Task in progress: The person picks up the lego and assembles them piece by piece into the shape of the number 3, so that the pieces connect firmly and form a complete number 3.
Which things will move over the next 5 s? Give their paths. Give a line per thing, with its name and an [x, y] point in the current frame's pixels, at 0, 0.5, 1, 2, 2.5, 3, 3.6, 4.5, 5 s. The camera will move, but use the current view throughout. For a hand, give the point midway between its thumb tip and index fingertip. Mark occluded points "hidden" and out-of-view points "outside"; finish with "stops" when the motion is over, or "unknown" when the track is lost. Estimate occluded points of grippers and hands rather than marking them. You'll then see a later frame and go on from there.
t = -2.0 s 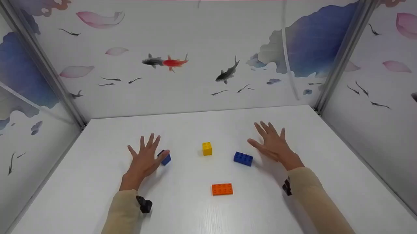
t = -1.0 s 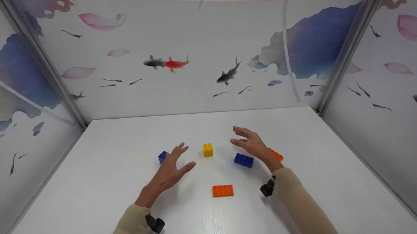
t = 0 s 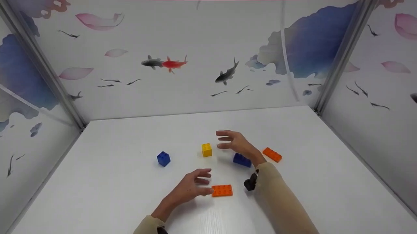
yellow square lego brick: [207, 150] [207, 150] [206, 150] [213, 145] [222, 154] [225, 167] [225, 179] [226, 182] [225, 183]
left hand: [217, 178] [220, 185] [220, 186] stops
right hand: [219, 140] [214, 145] [210, 149] [217, 143] [226, 151] [228, 165] [228, 177] [229, 181] [230, 183]

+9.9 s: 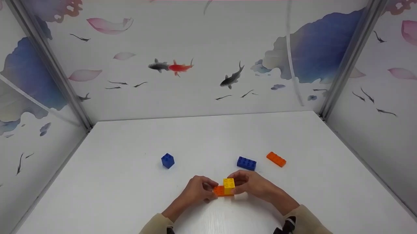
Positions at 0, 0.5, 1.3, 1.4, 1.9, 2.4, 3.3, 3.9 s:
long blue lego brick: [246, 163] [246, 163] [246, 163] [246, 163] [246, 163] [247, 164] [245, 164] [237, 161]
right hand: [232, 184] [241, 171] [256, 158] [256, 158] [257, 163] [254, 164] [252, 165] [245, 161]

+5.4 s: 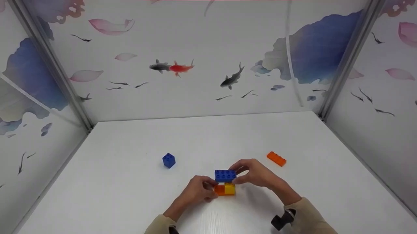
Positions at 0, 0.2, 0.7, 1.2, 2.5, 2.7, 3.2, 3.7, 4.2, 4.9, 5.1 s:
left hand: [221, 190] [220, 190] [220, 190] [219, 189] [219, 187] [219, 188] [219, 187] [215, 185] [194, 168] [174, 157] [172, 156]

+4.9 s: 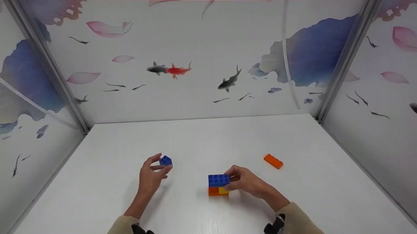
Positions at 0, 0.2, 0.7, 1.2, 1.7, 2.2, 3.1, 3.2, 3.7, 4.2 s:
blue square lego brick: [166, 161] [166, 161] [166, 161] [166, 162] [166, 161] [181, 157] [208, 155] [211, 156] [217, 161] [222, 170]
left hand: [171, 160] [168, 158] [165, 160] [167, 160] [167, 159] [179, 154] [208, 152] [211, 153] [217, 159] [222, 166]

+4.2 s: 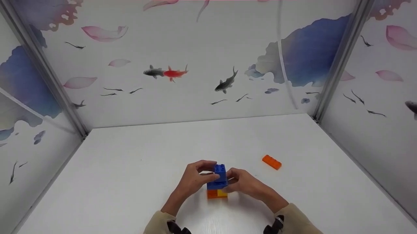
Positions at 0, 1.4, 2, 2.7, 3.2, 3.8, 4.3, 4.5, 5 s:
left hand: [220, 168] [223, 174] [224, 175] [224, 175] [223, 174] [218, 179] [214, 181] stops
right hand: [225, 183] [225, 184] [225, 184] [226, 184] [226, 182] [224, 181] [225, 181] [225, 182] [239, 172]

